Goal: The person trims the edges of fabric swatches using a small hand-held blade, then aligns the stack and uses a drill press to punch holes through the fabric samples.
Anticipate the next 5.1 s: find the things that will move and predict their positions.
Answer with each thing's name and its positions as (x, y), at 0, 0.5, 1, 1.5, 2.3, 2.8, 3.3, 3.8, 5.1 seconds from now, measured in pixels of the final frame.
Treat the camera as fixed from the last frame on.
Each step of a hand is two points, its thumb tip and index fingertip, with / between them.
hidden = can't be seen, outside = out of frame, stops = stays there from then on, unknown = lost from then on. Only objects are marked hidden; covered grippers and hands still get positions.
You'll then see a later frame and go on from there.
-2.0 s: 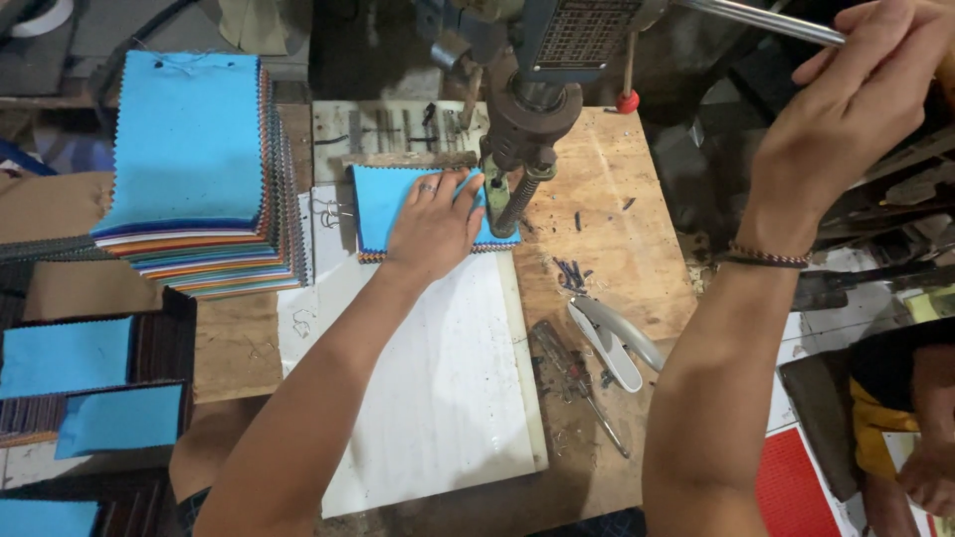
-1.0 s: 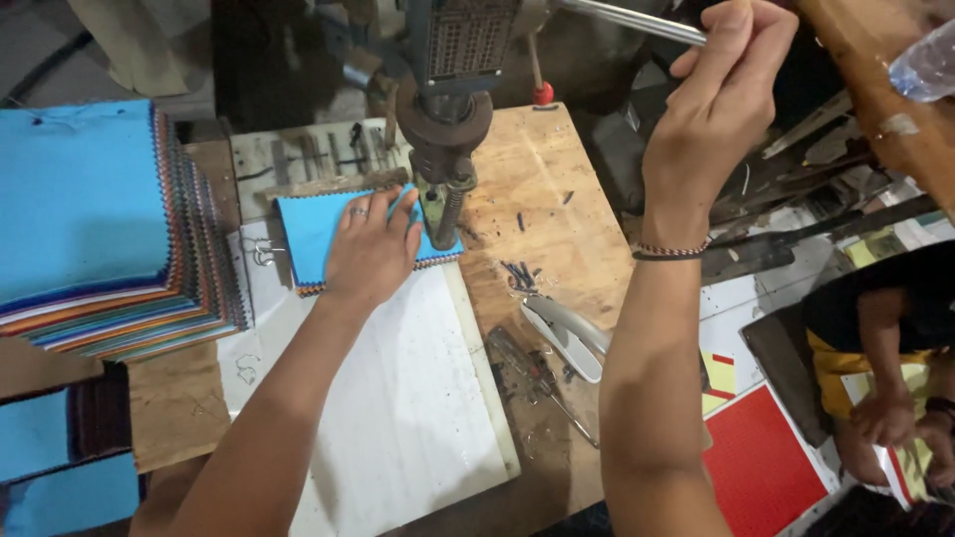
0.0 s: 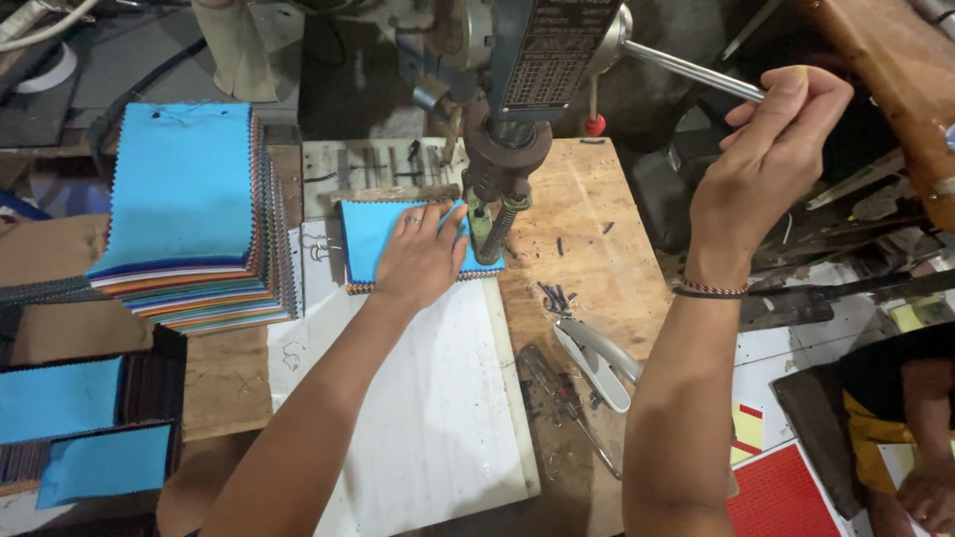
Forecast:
drill press feed handle with red knobs: (698, 72) (698, 77) (694, 81) (687, 85) (679, 90) (678, 93) (678, 96) (676, 98) (687, 83)
right hand: (803, 83)/(774, 90) (801, 93)/(768, 100) (789, 102)/(761, 107) (777, 111)/(750, 111) (763, 125)/(740, 121) (755, 131)/(737, 125) (753, 139)/(735, 128) (747, 145)/(730, 133) (661, 126)/(720, 167)

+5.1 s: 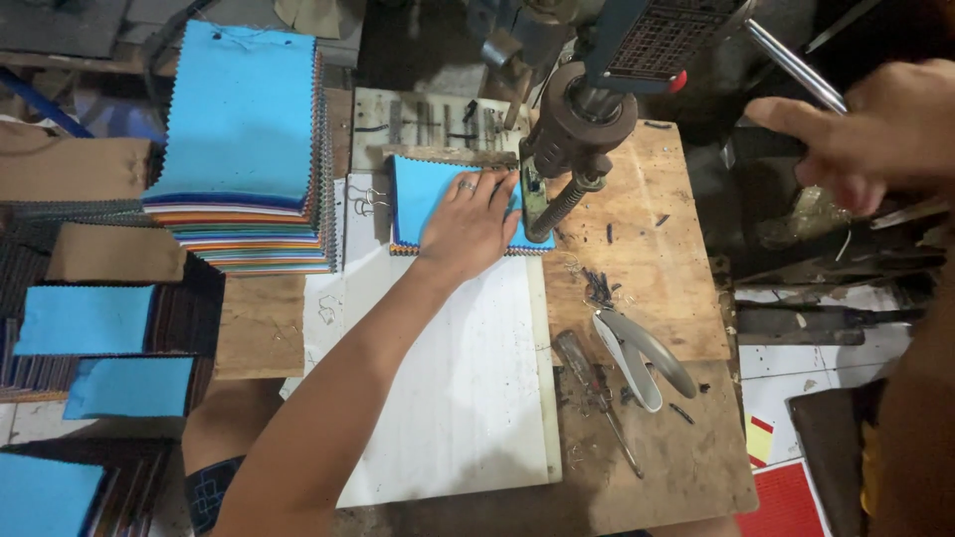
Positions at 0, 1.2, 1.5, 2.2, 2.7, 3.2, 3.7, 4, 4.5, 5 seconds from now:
drill press feed handle with red knobs: (800, 69) (766, 61) (759, 61) (752, 66) (746, 68) (742, 69) (739, 72) (738, 72) stops
right hand: (758, 115)/(818, 169) (773, 75)/(800, 156) (772, 79)/(799, 165) (764, 86)/(774, 163) (756, 90)/(769, 165) (752, 94)/(749, 159) (749, 97)/(741, 157) (745, 99)/(736, 155) (745, 103)/(736, 158) (741, 105)/(729, 157)

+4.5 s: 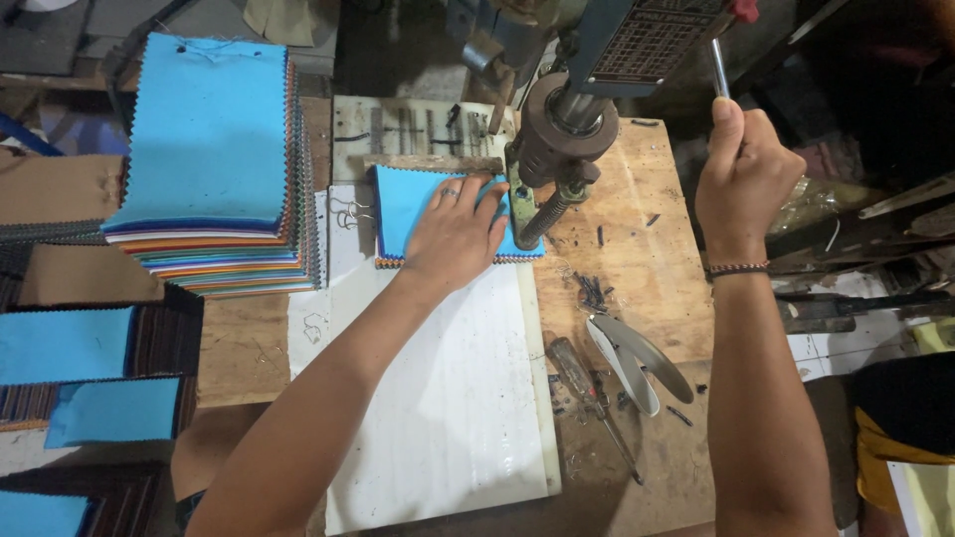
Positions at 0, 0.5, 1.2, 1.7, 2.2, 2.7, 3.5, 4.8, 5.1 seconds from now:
drill press feed handle with red knobs: (721, 75) (718, 77) (722, 79) (723, 93) (722, 96) (721, 96) (716, 97) (710, 97) (707, 99)
right hand: (729, 102)/(723, 157) (726, 104)/(715, 156) (730, 110)/(716, 158) (715, 104)/(724, 167) (716, 106)/(726, 163) (710, 104)/(708, 156) (714, 92)/(713, 145) (705, 86)/(705, 128) (705, 86)/(707, 126)

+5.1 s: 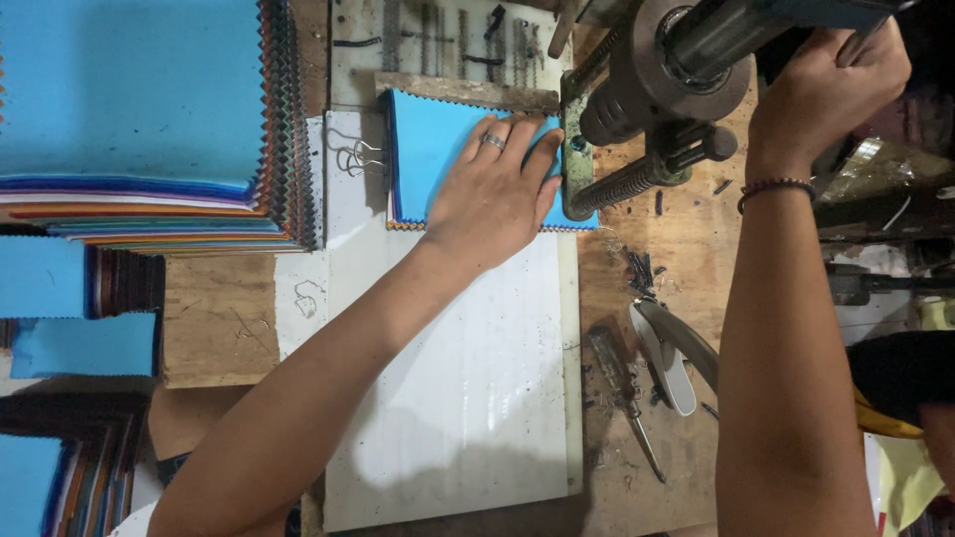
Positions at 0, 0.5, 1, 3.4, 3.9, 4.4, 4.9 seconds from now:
clipped stack of fabric swatches, blue and green faces: (486, 164) (488, 162) (487, 162) (491, 159) (489, 159) (490, 154) (486, 231)
drill press feed handle with red knobs: (859, 39) (858, 35) (942, 45) hidden (948, 172) stops
screwdriver with dark handle: (627, 398) (627, 398) (627, 398) (627, 398) (627, 398) (609, 362) (629, 387)
left hand: (560, 180)/(555, 126) (560, 179)/(554, 127) (561, 178)/(555, 124) (555, 174)/(549, 130) (448, 222)/(487, 178) (459, 172)/(484, 170) (485, 263)/(497, 259)
right hand: (859, 18)/(846, 79) (854, 6)/(840, 74) (898, 79)/(882, 117) unknown

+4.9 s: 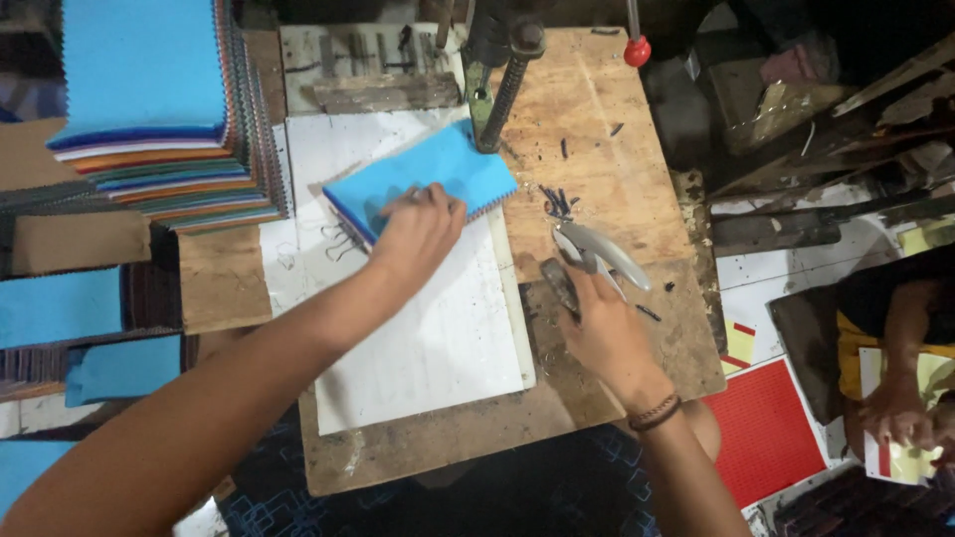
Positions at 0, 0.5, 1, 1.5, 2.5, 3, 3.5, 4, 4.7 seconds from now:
clipped stack of fabric swatches, blue and green faces: (422, 186) (431, 335) (432, 344) (435, 342) (444, 338) (444, 335) (443, 338) (437, 269) (403, 338)
screwdriver with dark handle: (569, 300) (641, 297) (589, 329) (552, 316) (597, 294) (583, 322) (569, 353) stops
left hand: (426, 212)/(436, 208) (479, 298)/(446, 251) (494, 321)/(474, 275) (493, 289)/(481, 262) (493, 289)/(477, 258) (492, 289)/(475, 259) (460, 329)/(423, 292) (369, 297)/(356, 250) (335, 412)/(322, 379)
right hand: (567, 318)/(571, 272) (635, 307)/(680, 272) (591, 365)/(618, 314) (555, 349)/(584, 313) (577, 317)/(602, 259) (531, 254)/(525, 245) (494, 289)/(500, 245) (504, 281)/(520, 209) (510, 371)/(507, 343)

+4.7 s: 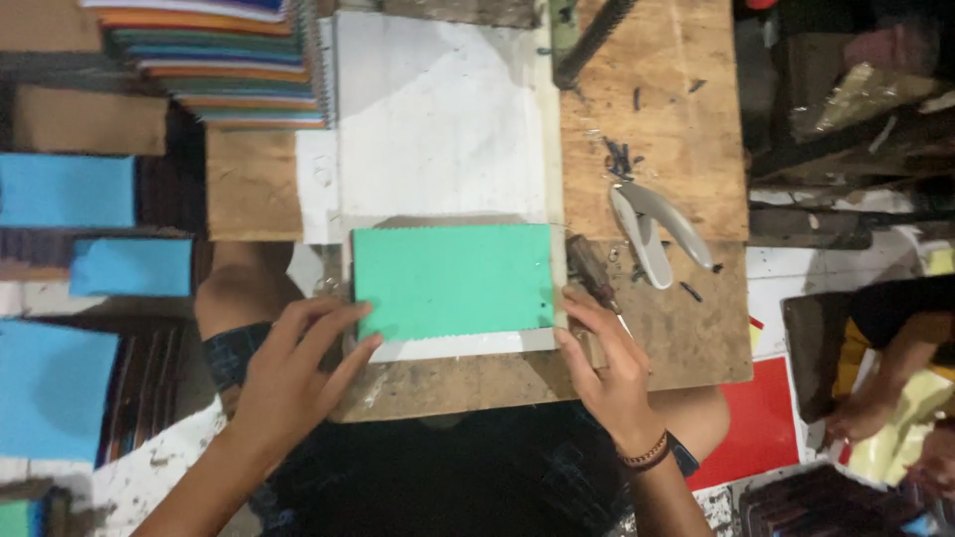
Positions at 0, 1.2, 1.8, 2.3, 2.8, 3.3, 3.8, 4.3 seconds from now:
clipped stack of fabric swatches, blue and green faces: (454, 280) (447, 279) (434, 279) (425, 279) (422, 275) (488, 202) stops
left hand: (373, 345)/(364, 309) (365, 280)/(360, 230) (358, 280)/(319, 271) (344, 274)/(329, 259) (339, 262)/(321, 247) (406, 193)/(374, 157) (411, 263)/(414, 227) (416, 270)/(397, 232)
right hand: (560, 335)/(562, 305) (526, 255)/(545, 245) (509, 252)/(533, 237) (497, 263)/(515, 239) (506, 257)/(529, 218) (570, 186)/(591, 157) (567, 201)/(592, 176) (457, 172)/(444, 140)

